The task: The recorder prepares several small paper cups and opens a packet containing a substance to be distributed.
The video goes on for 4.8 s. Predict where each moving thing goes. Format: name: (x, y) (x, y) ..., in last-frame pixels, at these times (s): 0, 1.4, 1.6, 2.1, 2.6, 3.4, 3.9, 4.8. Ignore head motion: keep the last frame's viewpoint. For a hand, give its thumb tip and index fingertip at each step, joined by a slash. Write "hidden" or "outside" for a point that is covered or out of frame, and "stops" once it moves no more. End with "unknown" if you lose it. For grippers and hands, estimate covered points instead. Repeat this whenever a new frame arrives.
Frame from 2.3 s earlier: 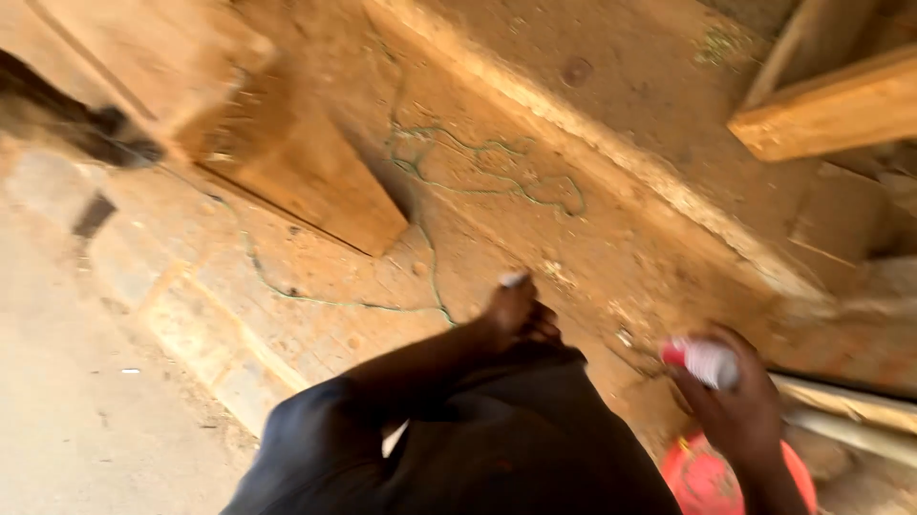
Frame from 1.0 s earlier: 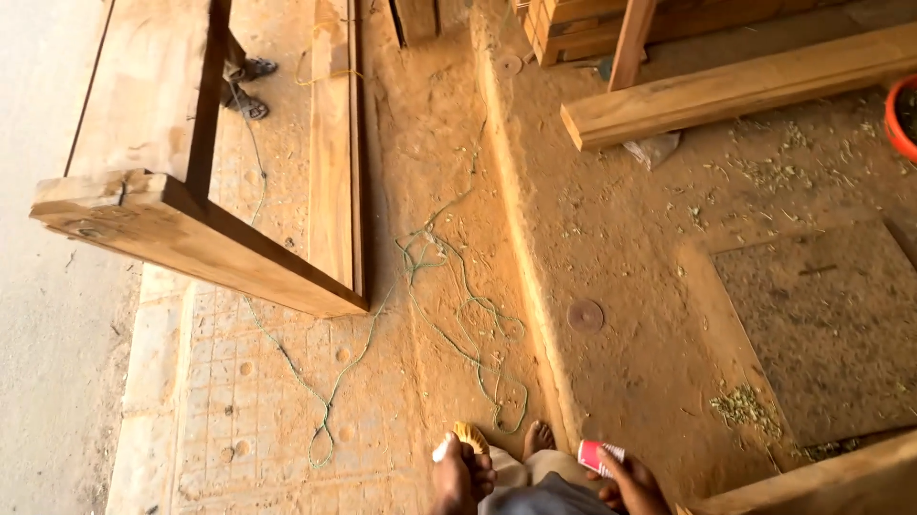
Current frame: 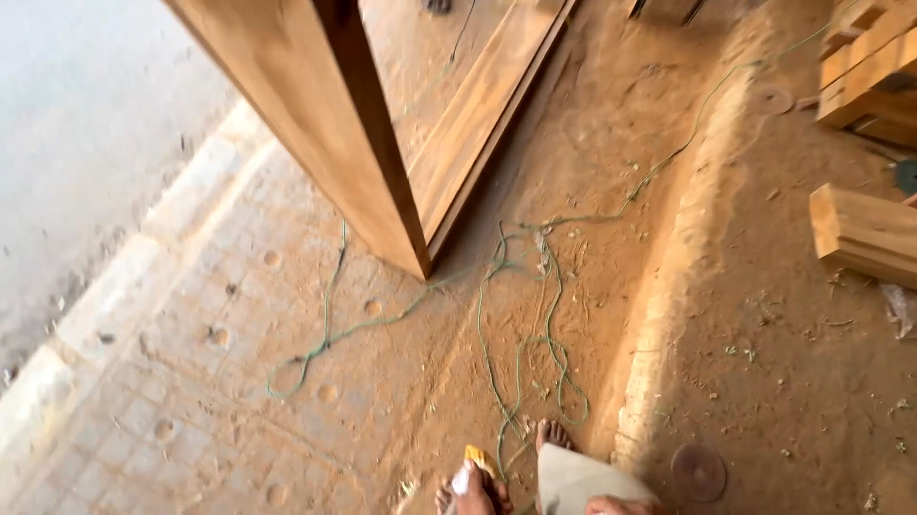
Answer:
stack of pink paper cups: hidden outside (709, 505) (700, 502) outside outside outside outside
clear plastic packet of tea: (473, 469) (426, 512) (432, 508) (431, 505) (431, 493) (439, 482) (437, 479) (451, 444)
left hand: (459, 450)/(479, 468) (421, 489)/(445, 510) (421, 489)/(443, 509) (422, 487)/(443, 507) (428, 475)/(449, 494) (438, 462)/(458, 483) (439, 460)/(459, 481) (451, 433)/(473, 443)
right hand: outside/(585, 500) outside/(730, 500) outside/(711, 488) outside/(698, 484) outside outside outside outside

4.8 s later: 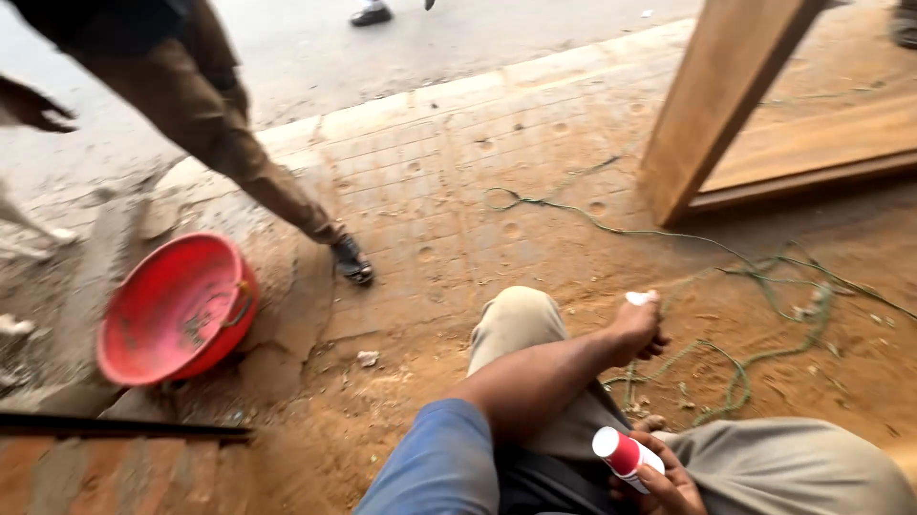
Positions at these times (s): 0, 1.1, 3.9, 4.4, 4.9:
stack of pink paper cups: (628, 458) hidden hidden outside outside
clear plastic packet of tea: (639, 300) (615, 302) (679, 299) (670, 267) (664, 261)
left hand: (652, 290)/(659, 322) (628, 291)/(632, 322) (695, 288)/(700, 317) (695, 259)/(698, 293) (688, 253)/(692, 286)

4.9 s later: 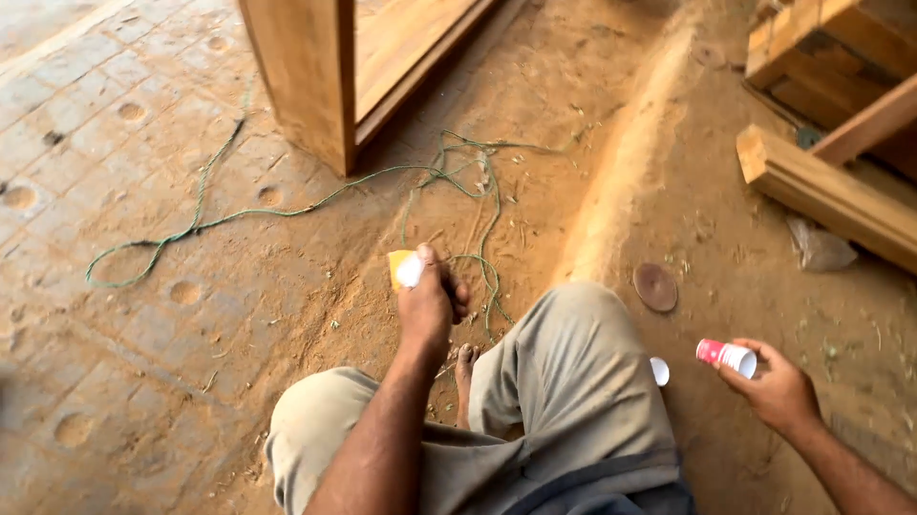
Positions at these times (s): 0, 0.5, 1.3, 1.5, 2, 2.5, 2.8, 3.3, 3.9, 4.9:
stack of pink paper cups: (726, 356) (691, 374) (660, 341) (661, 345) (661, 345) (717, 341) (724, 333) (704, 340) (685, 336) (687, 294)
clear plastic packet of tea: (405, 269) (380, 269) (405, 276) (392, 274) (402, 272) (410, 271) (410, 267) (399, 257) (381, 266) (371, 251)
left hand: (421, 248)/(445, 277) (381, 244)/(402, 275) (397, 245)/(411, 275) (394, 248)/(410, 279) (412, 253)/(429, 281) (419, 259)/(435, 285) (420, 257)/(437, 281) (410, 247)/(428, 271) (390, 253)/(410, 277) (385, 230)/(400, 259)
right hand: (717, 370)/(729, 346) (697, 381)/(714, 355) (664, 357)/(680, 331) (662, 360)/(678, 333) (664, 357)/(675, 331) (737, 349)/(734, 338) (745, 350)/(744, 331) (705, 352)/(724, 337) (682, 349)/(700, 327) (683, 306)/(705, 284)

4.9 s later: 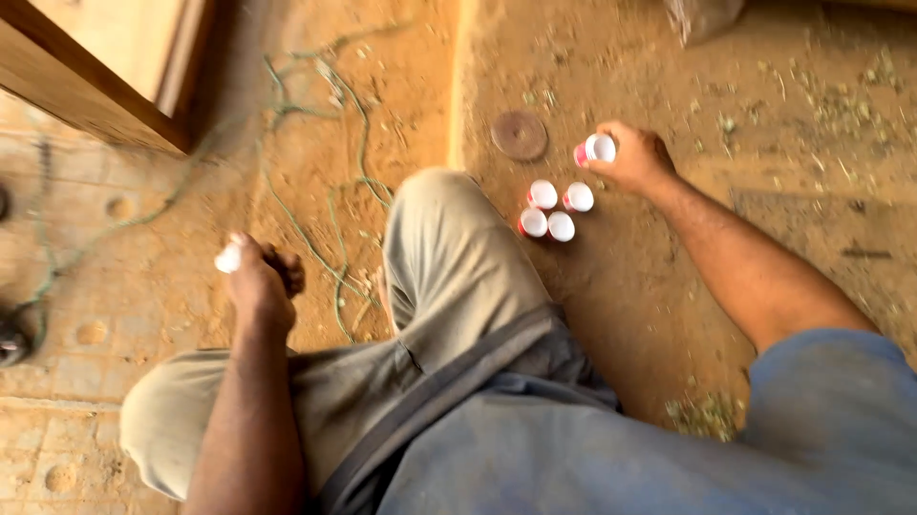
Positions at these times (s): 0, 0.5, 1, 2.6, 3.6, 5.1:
stack of pink paper cups: (596, 149) (578, 144) (575, 156) (593, 215) stops
clear plastic packet of tea: (231, 259) (243, 252) (239, 266) (255, 270) (250, 316) (212, 283)
left hand: (234, 231)/(267, 253) (246, 228)/(279, 247) (237, 235)/(272, 259) (256, 246)/(291, 262) (220, 347)/(252, 351) (220, 249)/(254, 274)
right hand: (585, 165)/(601, 131) (568, 162)/(579, 134) (568, 165)/(576, 137) (310, 119)/outside outside (615, 88)/(626, 80)

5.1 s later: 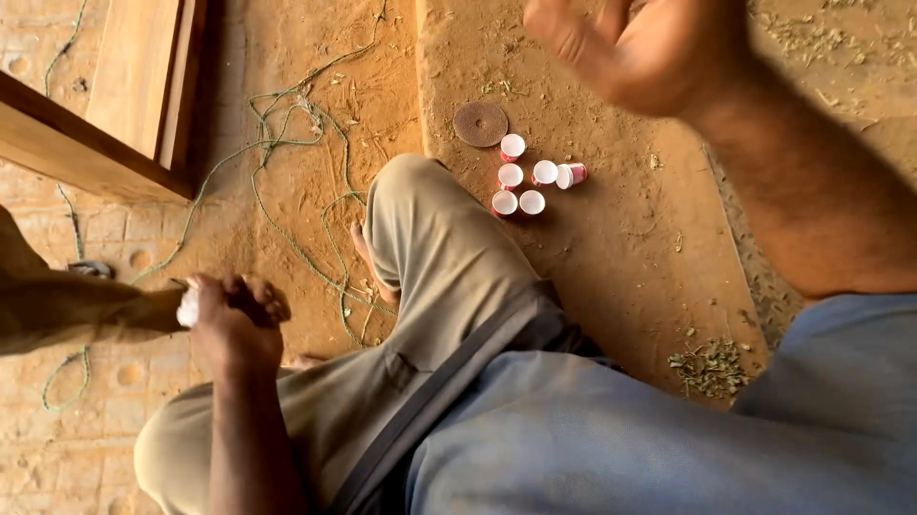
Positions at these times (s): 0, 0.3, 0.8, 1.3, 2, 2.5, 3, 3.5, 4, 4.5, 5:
stack of pink paper cups: (570, 175) (570, 175) (570, 175) (582, 177) (597, 181) (570, 206) (561, 196) (534, 135) (524, 138) (581, 149) (549, 173)
clear plastic packet of tea: (193, 306) (278, 293) (289, 274) (289, 273) (283, 270) (285, 266) (283, 265) (264, 276) (262, 281) (255, 285) (308, 261)
small pink paper cup: (545, 173) (545, 173) (545, 173) (533, 151) (495, 155) stops
small pink paper cup: (512, 147) (512, 147) (507, 141) (473, 133) stops
left hand: (194, 271)/(234, 290) (232, 266)/(267, 286) (259, 257)/(285, 272) (260, 253)/(288, 271) (251, 248)/(281, 269) (257, 243)/(285, 263) (255, 242)/(282, 263) (246, 255)/(276, 274) (254, 257)/(285, 281) (249, 260)/(283, 283) (333, 247)/(354, 276)
right hand: (567, 26)/(579, 15) (567, 146)/(561, 121) (515, 142)/(503, 129) (542, 161)/(539, 150) (584, 207)/(591, 163) (582, 211)/(567, 206) (551, 209)/(560, 190) (539, 153)/(532, 118) (526, 161)/(529, 125) (581, 168)/(589, 139) (502, 220)/(501, 204)

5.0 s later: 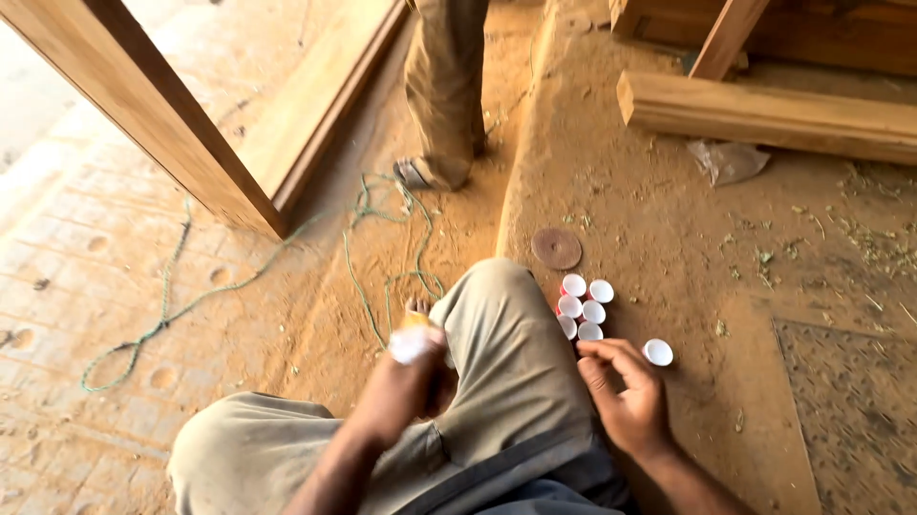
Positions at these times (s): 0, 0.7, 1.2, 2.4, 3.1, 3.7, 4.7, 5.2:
clear plastic packet of tea: (411, 338) (519, 395) (488, 380) (479, 385) (496, 379) (506, 380) (537, 373) (543, 361)
left hand: (437, 334)/(442, 365) (522, 417)/(535, 423) (471, 390)/(475, 374) (463, 375)/(465, 379) (467, 375)/(469, 379) (475, 376)/(474, 386) (512, 361)/(502, 364) (523, 355)/(519, 357)
right hand: (583, 362)/(584, 347) (544, 387)/(538, 386) (533, 365)/(526, 367) (515, 402)/(520, 382) (547, 396)/(562, 377) (567, 381)/(576, 365) (600, 398)/(602, 375) (598, 387)/(604, 372)

